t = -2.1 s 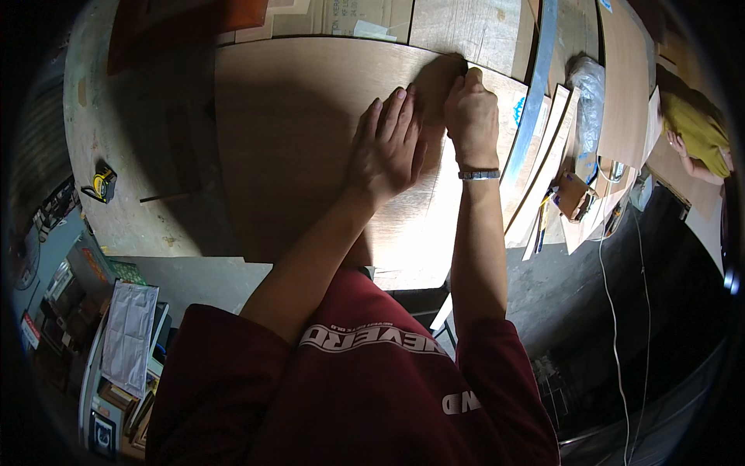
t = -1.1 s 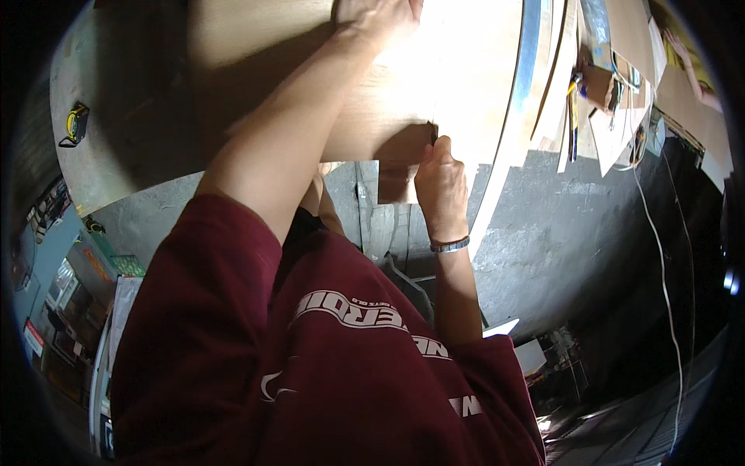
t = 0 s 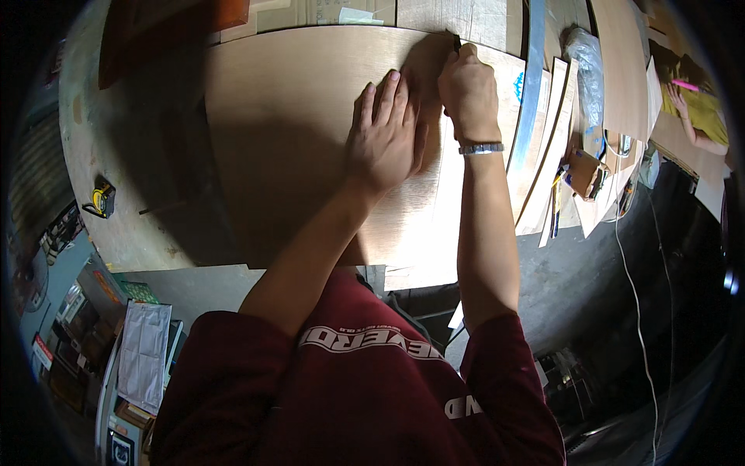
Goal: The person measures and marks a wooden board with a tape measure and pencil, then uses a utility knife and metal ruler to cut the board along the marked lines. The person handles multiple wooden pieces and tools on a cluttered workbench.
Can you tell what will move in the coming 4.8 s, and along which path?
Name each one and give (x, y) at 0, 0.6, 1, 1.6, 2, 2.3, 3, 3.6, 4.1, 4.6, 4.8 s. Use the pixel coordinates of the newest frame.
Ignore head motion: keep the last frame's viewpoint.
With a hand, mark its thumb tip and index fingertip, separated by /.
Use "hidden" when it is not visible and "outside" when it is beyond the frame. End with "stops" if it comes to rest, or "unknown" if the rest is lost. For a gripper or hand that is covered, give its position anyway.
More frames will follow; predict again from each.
yellow utility knife: (458, 43) (458, 48) (444, 164) (424, 265) (423, 264) (435, 265) (442, 380) (409, 364) (454, 213) (473, 221) (473, 221)
square plywood board: (326, 146) (326, 143) (324, 145) (325, 154) (327, 141) (319, 142) (268, 214) (223, 233) (152, 193) (202, 136) (255, 122)
left hand: (422, 127)/(408, 84) (426, 128)/(414, 84) (422, 119)/(413, 75) (423, 104)/(416, 62) (238, 186)/(218, 177) (202, 179)/(212, 170) (147, 252)/(159, 219) (169, 272)/(175, 249) (147, 283)/(149, 269) (145, 202)/(154, 190) (159, 177)/(172, 164)
right hand: (453, 52)/(459, 61) (457, 57)/(460, 66) (437, 174)/(444, 183) (420, 273)/(426, 275) (413, 257)/(429, 241) (425, 256)/(433, 244) (418, 351)/(417, 338) (390, 324)/(380, 307) (429, 186)/(465, 171) (320, 175)/(326, 163) (373, 172)/(362, 178)

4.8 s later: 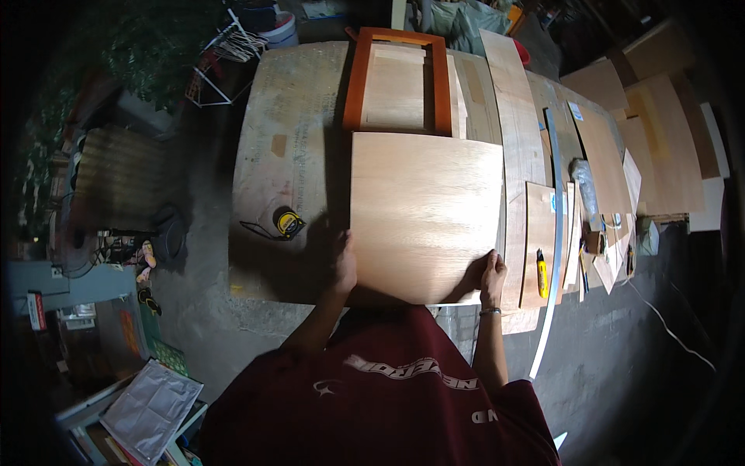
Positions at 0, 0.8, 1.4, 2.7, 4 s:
square plywood board: (424, 217) (383, 238) stops
orange wooden frame: (398, 85) (398, 85) (395, 86) (283, 104) (281, 100)
left hand: (343, 233)/(350, 230) (325, 257)/(315, 249) (347, 132)/(341, 136) (229, 167)/(233, 170) (434, 361)/(421, 354)
right hand: (490, 249)/(480, 257) (454, 272)/(445, 281) (451, 153)/(447, 155) (367, 176)/(370, 173) (485, 308)/(482, 308)

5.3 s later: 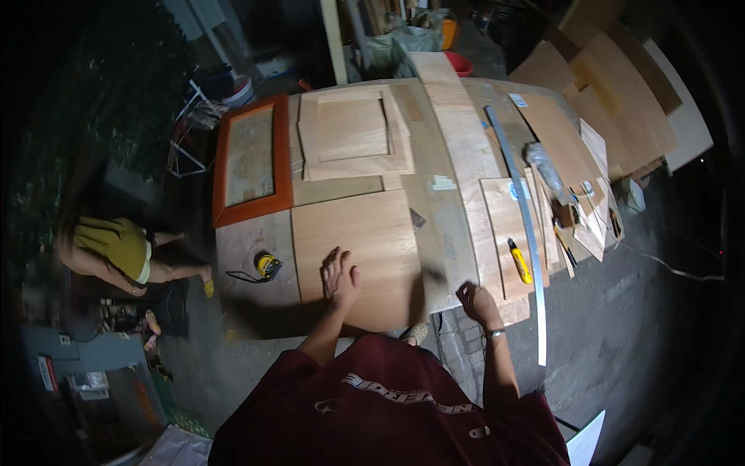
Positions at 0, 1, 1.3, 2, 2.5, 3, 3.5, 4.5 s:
plywood cut-out frame: (353, 130) (349, 130) (357, 136) (355, 227) (349, 250) (339, 248) (342, 256) (356, 250)
left hand: (356, 269)/(346, 253) (360, 267)/(352, 253) (359, 265)/(350, 249) (280, 237)/(290, 232) (264, 246)/(271, 240) (258, 254)/(262, 249) (261, 259)/(263, 258) (318, 309)/(312, 296)
right hand: (457, 294)/(462, 291) (363, 185)/(365, 150) (370, 228)/(378, 196) (374, 259)/(389, 241) (448, 261)/(444, 261) (430, 252)/(433, 252) (423, 263)/(430, 261) (373, 324)/(374, 317)

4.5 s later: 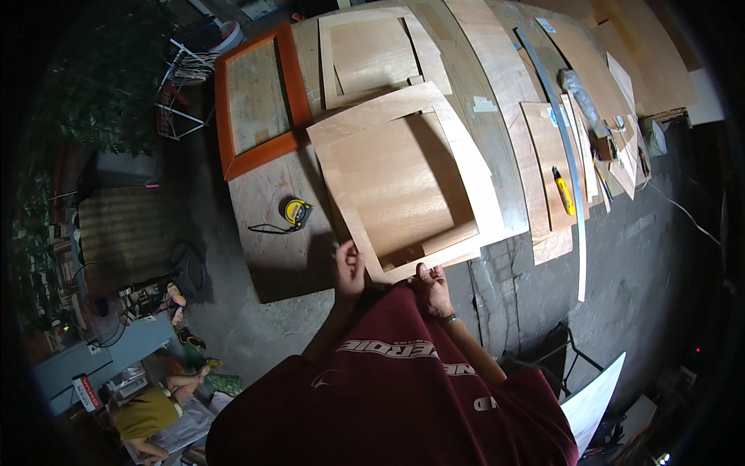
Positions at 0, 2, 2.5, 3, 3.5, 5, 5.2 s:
right hand: (421, 266)/(421, 259) (448, 309)/(447, 311) (448, 313)/(448, 315) (459, 306)/(459, 307) (473, 287)/(474, 287) (462, 102)/(463, 106) (450, 87)/(456, 92)

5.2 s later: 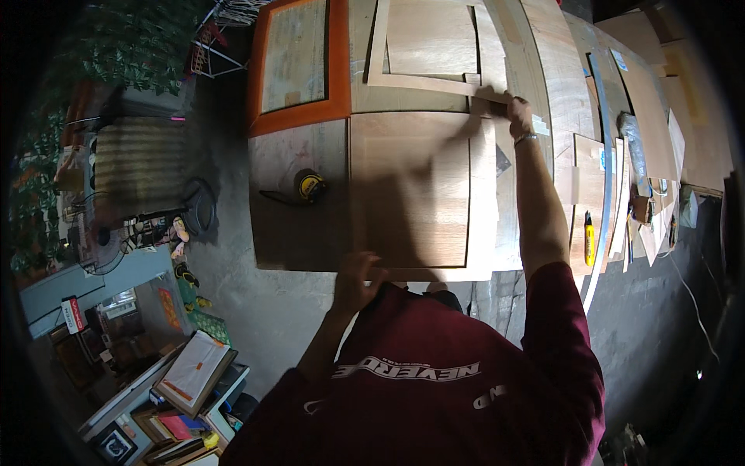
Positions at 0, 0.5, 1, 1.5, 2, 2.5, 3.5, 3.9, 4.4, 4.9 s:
plywood cut-out frame: (419, 198) (417, 201) (437, 204) (453, 198) (414, 207) (413, 205) (413, 208) stops
plywood cut-out frame: (435, 42) (466, 26) (666, 222) (447, 231) (417, 223) (412, 215) stops
left hand: (386, 272)/(383, 260) (407, 289)/(407, 273) (385, 318)/(374, 286) (426, 298)/(423, 276) (412, 288)/(410, 267) (393, 288)/(376, 266) (355, 281)/(348, 271) (355, 281)/(347, 271) (355, 281)/(348, 271) (355, 285)/(347, 278)
right hand: (502, 92)/(507, 99) (542, 79)/(537, 76) (634, 271)/(638, 258) (511, 270)/(506, 258) (472, 286)/(488, 272) (478, 282)/(485, 273) (480, 282)/(486, 275) stops

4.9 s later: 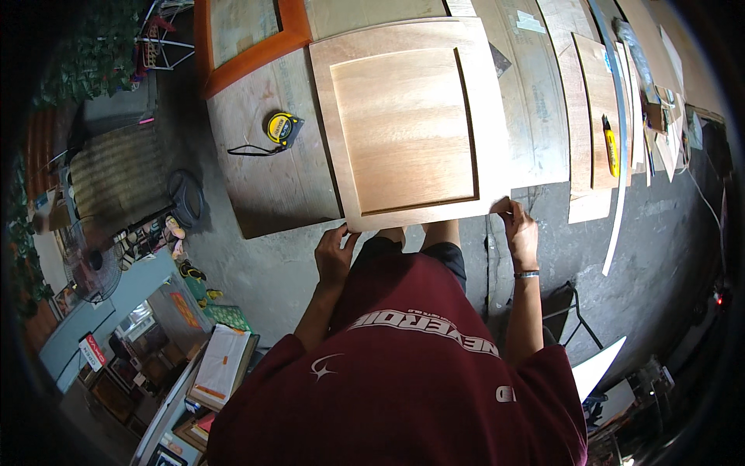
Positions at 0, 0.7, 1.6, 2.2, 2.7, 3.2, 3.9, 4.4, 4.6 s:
left hand: (357, 232)/(348, 226) (355, 231)/(348, 229) (347, 222)/(337, 223) (353, 234)/(339, 229) (366, 303)/(369, 295) (368, 304)/(373, 300) (357, 248)/(362, 246) (378, 262)/(378, 262) (378, 255)/(380, 248)
right hand: (504, 211)/(510, 202) (504, 210)/(509, 206) (492, 203)/(493, 202) (539, 222)/(543, 204) unknown

